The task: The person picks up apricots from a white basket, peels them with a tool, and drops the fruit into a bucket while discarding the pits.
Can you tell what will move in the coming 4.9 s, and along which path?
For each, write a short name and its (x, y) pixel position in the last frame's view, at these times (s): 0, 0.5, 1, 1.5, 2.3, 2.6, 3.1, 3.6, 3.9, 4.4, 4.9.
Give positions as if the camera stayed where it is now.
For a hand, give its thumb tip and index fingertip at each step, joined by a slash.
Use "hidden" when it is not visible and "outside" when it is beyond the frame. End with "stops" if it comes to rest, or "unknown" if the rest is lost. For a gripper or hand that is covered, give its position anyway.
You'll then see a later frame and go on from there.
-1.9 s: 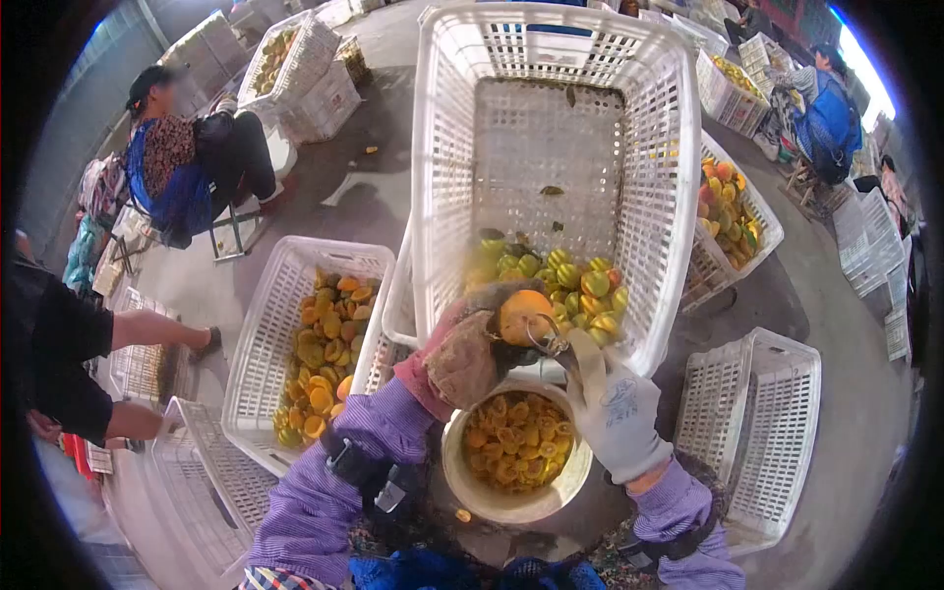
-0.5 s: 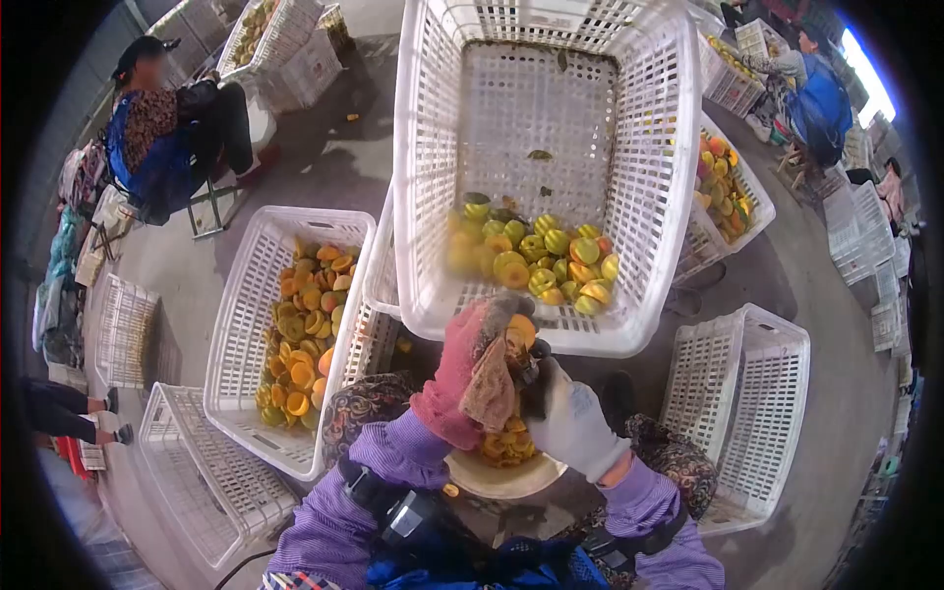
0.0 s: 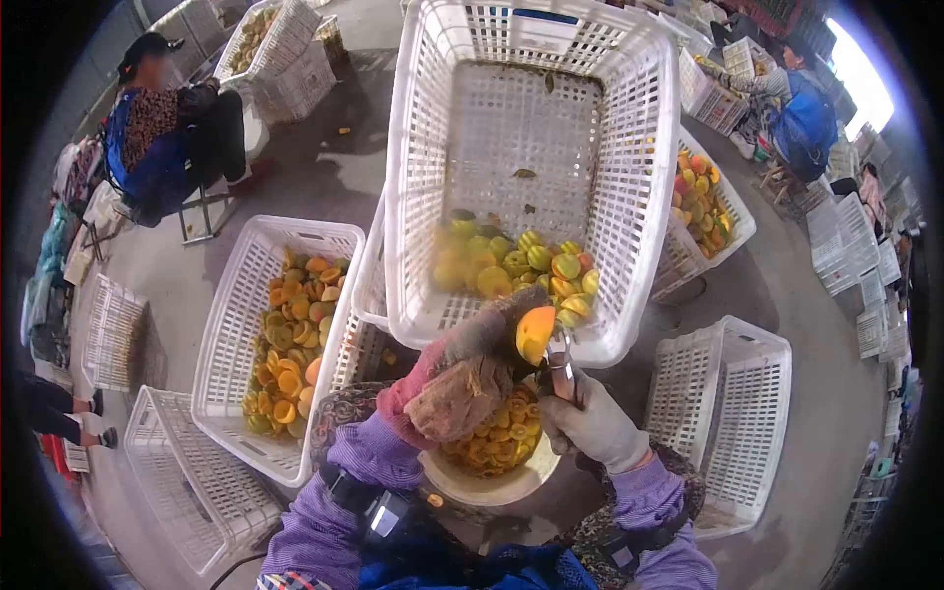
metal peeling tool with wooden handle: (561, 366) (566, 367) (572, 369) (576, 376) (559, 382) (547, 386) (545, 397) (529, 408) (528, 412) (522, 462) (531, 452)
orange-yellow apricot half: (535, 333) (540, 333) (547, 346) (546, 347) (543, 350) (540, 353) (546, 346) (532, 359) (532, 377) (338, 343) hidden
left hand: (506, 353)/(533, 315) (525, 345)/(538, 298) (529, 334)/(547, 330) (532, 337)/(552, 320) (516, 328)/(541, 332) (531, 336)/(550, 340) (537, 336)/(548, 318) (527, 330)/(541, 343) (530, 333)/(551, 363) (326, 307)/(340, 307) (510, 289)/(505, 274)
right hand: (542, 403)/(537, 393) (544, 398)/(541, 390) (557, 404)/(560, 409) (562, 413)/(566, 413) (548, 409)/(565, 386) (537, 422)/(550, 379) (537, 415)/(542, 380) (511, 422)/(521, 398) (511, 445)/(513, 457) (536, 471)/(538, 460) (541, 464)/(544, 452)

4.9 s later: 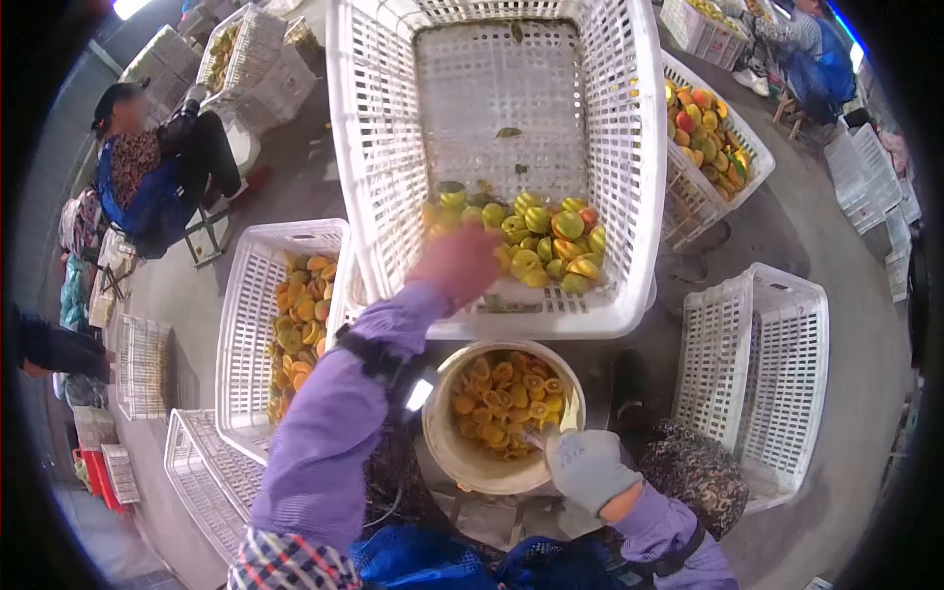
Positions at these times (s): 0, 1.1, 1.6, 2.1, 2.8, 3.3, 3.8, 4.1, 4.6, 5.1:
metal peeling tool with wooden handle: (540, 440) (524, 361) (507, 396) (528, 438) (554, 365) (532, 353) (510, 359) (505, 397) (508, 404) (495, 438)
yellow apricot half: hidden (499, 321) (502, 359) (284, 354) hidden hidden hidden hidden hidden hidden
green-yellow apricot half: hidden hidden hidden hidden (472, 234) (487, 323) (487, 327) (479, 368) (494, 373) (402, 336)
left hand: (500, 261)/(494, 245) (491, 325)/(490, 288) (517, 366)/(519, 348) (299, 351)/(283, 322) (473, 239)/(474, 210) (490, 347)/(481, 293) (490, 330)/(484, 297) (466, 331)/(503, 354) (498, 344)/(518, 364) (422, 328)/(427, 309)
right hand: (551, 452)/(555, 438) (533, 403)/(540, 353) (506, 438)/(514, 423) (542, 451)/(544, 440) (560, 402)/(572, 374) (537, 401)/(546, 345) (517, 395)/(520, 352) (500, 428)/(506, 389) (500, 434)/(501, 412) (514, 465)/(511, 453)

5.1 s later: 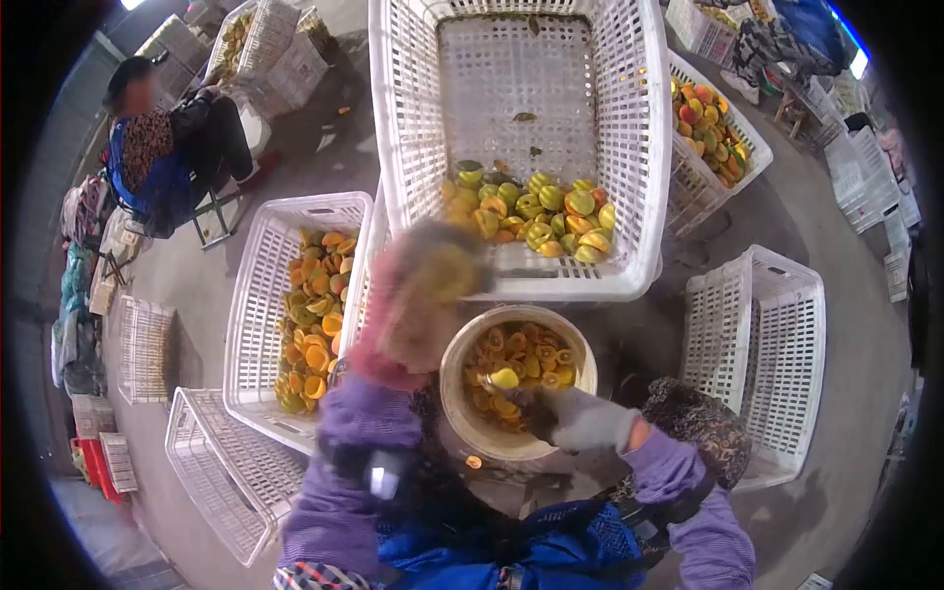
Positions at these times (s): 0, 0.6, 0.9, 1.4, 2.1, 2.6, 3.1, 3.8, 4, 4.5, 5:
metal peeling tool with wooden handle: (516, 394) (551, 389) (560, 401) (589, 332) (561, 317) (557, 311) (541, 351) (551, 401) (562, 398) (604, 320) (582, 314)
yellow-orange apricot half: hidden hidden hidden (541, 228) (534, 280) (536, 282) (529, 313) hidden hidden hidden hidden
yellow-orange apricot half: hidden hidden hidden hidden hidden hidden hidden hidden hidden (557, 235) (559, 278)
left hand: (466, 264)/(468, 250) (547, 240)/(540, 217) (529, 238)/(528, 224) (552, 231)/(551, 208) (512, 276)/(540, 259) (527, 312)/(523, 266) (503, 261)/(545, 298) (364, 280)/(355, 252) (553, 250)/(546, 238) (568, 250)/(572, 221) (550, 265)/(563, 248)
right hand: (536, 420)/(531, 410) (566, 404)/(565, 402) (567, 407)/(572, 408) (597, 357)/(606, 335) (567, 364)/(575, 309) (555, 365)/(569, 302) (535, 398)/(541, 388) (566, 406)/(566, 394) (573, 408)/(571, 394) (604, 345)/(616, 323) (574, 353)/(591, 311)

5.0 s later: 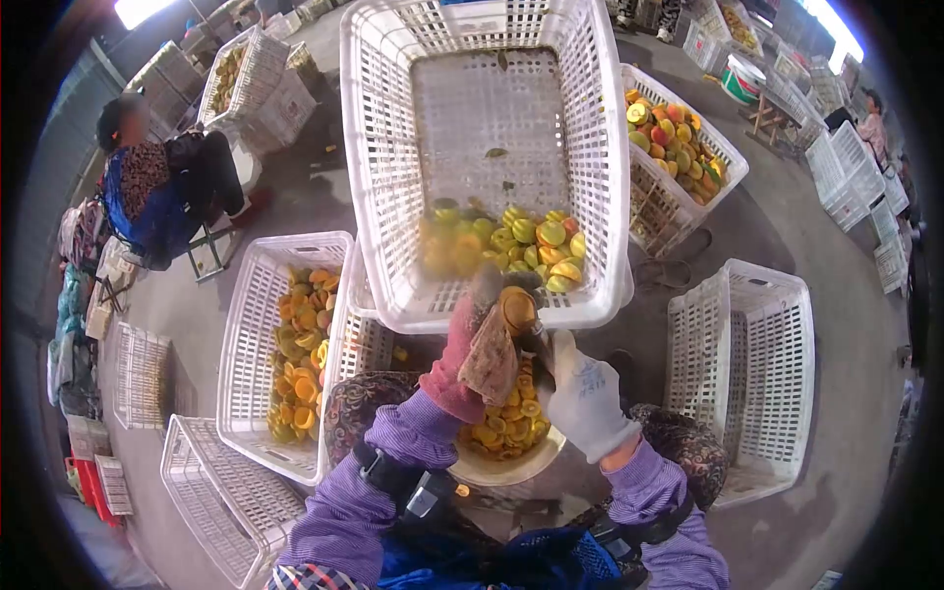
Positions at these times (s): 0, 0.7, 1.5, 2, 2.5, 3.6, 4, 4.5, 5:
metal peeling tool with wooden handle: (543, 342) (524, 369) (512, 431) (556, 405) (523, 350) (513, 373) (516, 374) (508, 385) (509, 437)
orange apricot half: hidden hidden hidden (552, 255) (490, 324) (497, 330) (497, 332) (491, 343) hidden
left hand: (507, 298)/(519, 281) (490, 279)/(524, 311) (470, 295)/(469, 259) (554, 241)/(561, 235) (497, 317)/(504, 283) (487, 287)/(512, 312) (482, 294)/(512, 311) (480, 296)/(519, 330) (315, 322)/(305, 297)
right hand: (537, 380)/(551, 339) (517, 388)/(510, 347) (524, 440)/(527, 432) (561, 422)/(561, 399) (528, 378)/(534, 343) (503, 398)/(501, 367) (516, 402)/(509, 358) (495, 425)/(484, 416) (522, 446)/(524, 434)

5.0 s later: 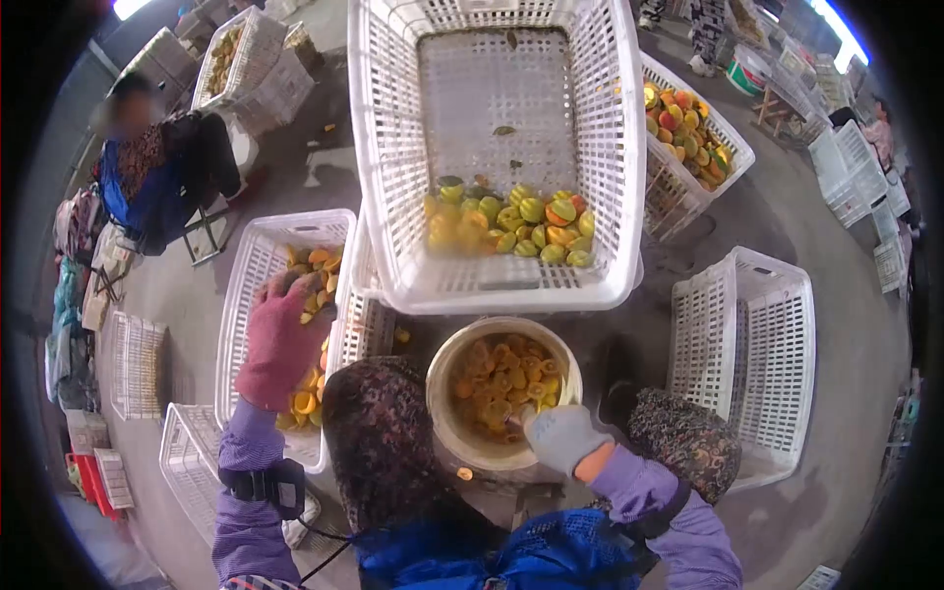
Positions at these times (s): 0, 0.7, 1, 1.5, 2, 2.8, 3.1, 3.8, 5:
metal peeling tool with wooden handle: (519, 420) (579, 389) (577, 311) (549, 325) (541, 332) (521, 334) (510, 327) (501, 341) (537, 413)
green-yellow apricot half: hidden hidden (542, 256) (507, 273) (514, 288) (477, 293) (477, 294) (476, 297) hidden
left hand: (319, 302)/(309, 276) (560, 194)/(564, 189) (559, 283)/(559, 230) (474, 268)/(494, 240) (494, 285)/(514, 254) (487, 296)/(486, 261) (484, 293)/(481, 267) (444, 257)/(476, 273) (489, 220)/(476, 215)
right hand: (532, 430)/(534, 417) (589, 398)/(589, 382) (580, 341)/(594, 313) (547, 355)/(563, 335) (536, 356)/(547, 318) (519, 359)/(527, 330) (509, 372)/(518, 325) (490, 372)/(492, 345) (566, 432)/(561, 409)

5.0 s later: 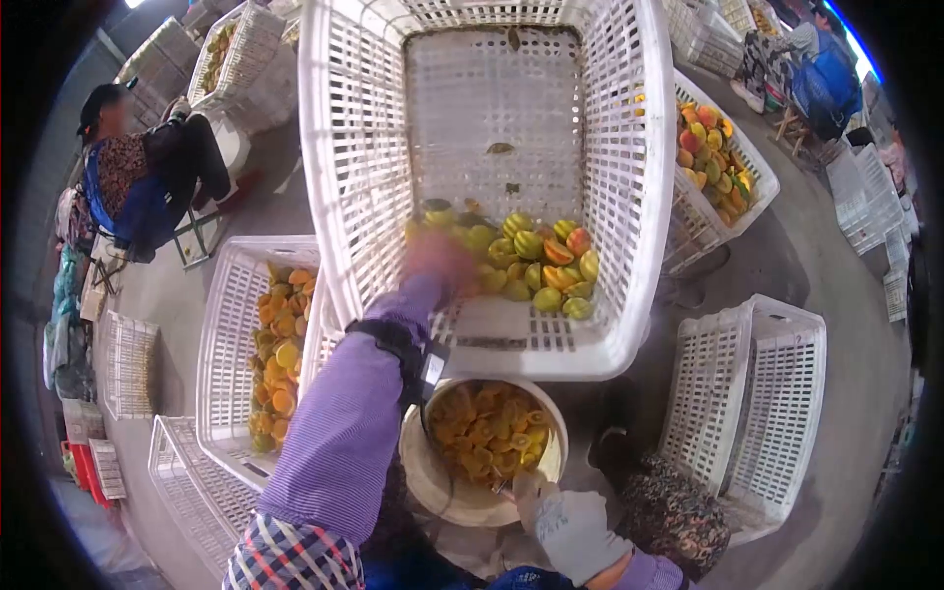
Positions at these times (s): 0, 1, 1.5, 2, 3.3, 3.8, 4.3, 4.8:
metal peeling tool with wooden handle: (510, 491) (503, 418) (493, 410) (483, 426) (465, 464) (470, 479) (514, 481) (521, 465)
yellow apricot half: hidden (471, 391) (456, 386) (455, 408) (441, 444) (360, 404) hidden hidden
left hand: (475, 261)/(461, 253) (470, 398)/(472, 343) (436, 352)/(458, 352) (459, 373)/(474, 378) (423, 386)/(463, 409) (325, 358)/(348, 358) (432, 336)/(426, 311) (457, 301)/(460, 270)
right hand: (540, 513)/(537, 490) (502, 459)/(520, 411) (491, 444)/(493, 404) (489, 451)/(478, 396) (452, 504)/(452, 502) (467, 513)/(480, 499) (527, 491)/(530, 480) (530, 481)/(543, 468)

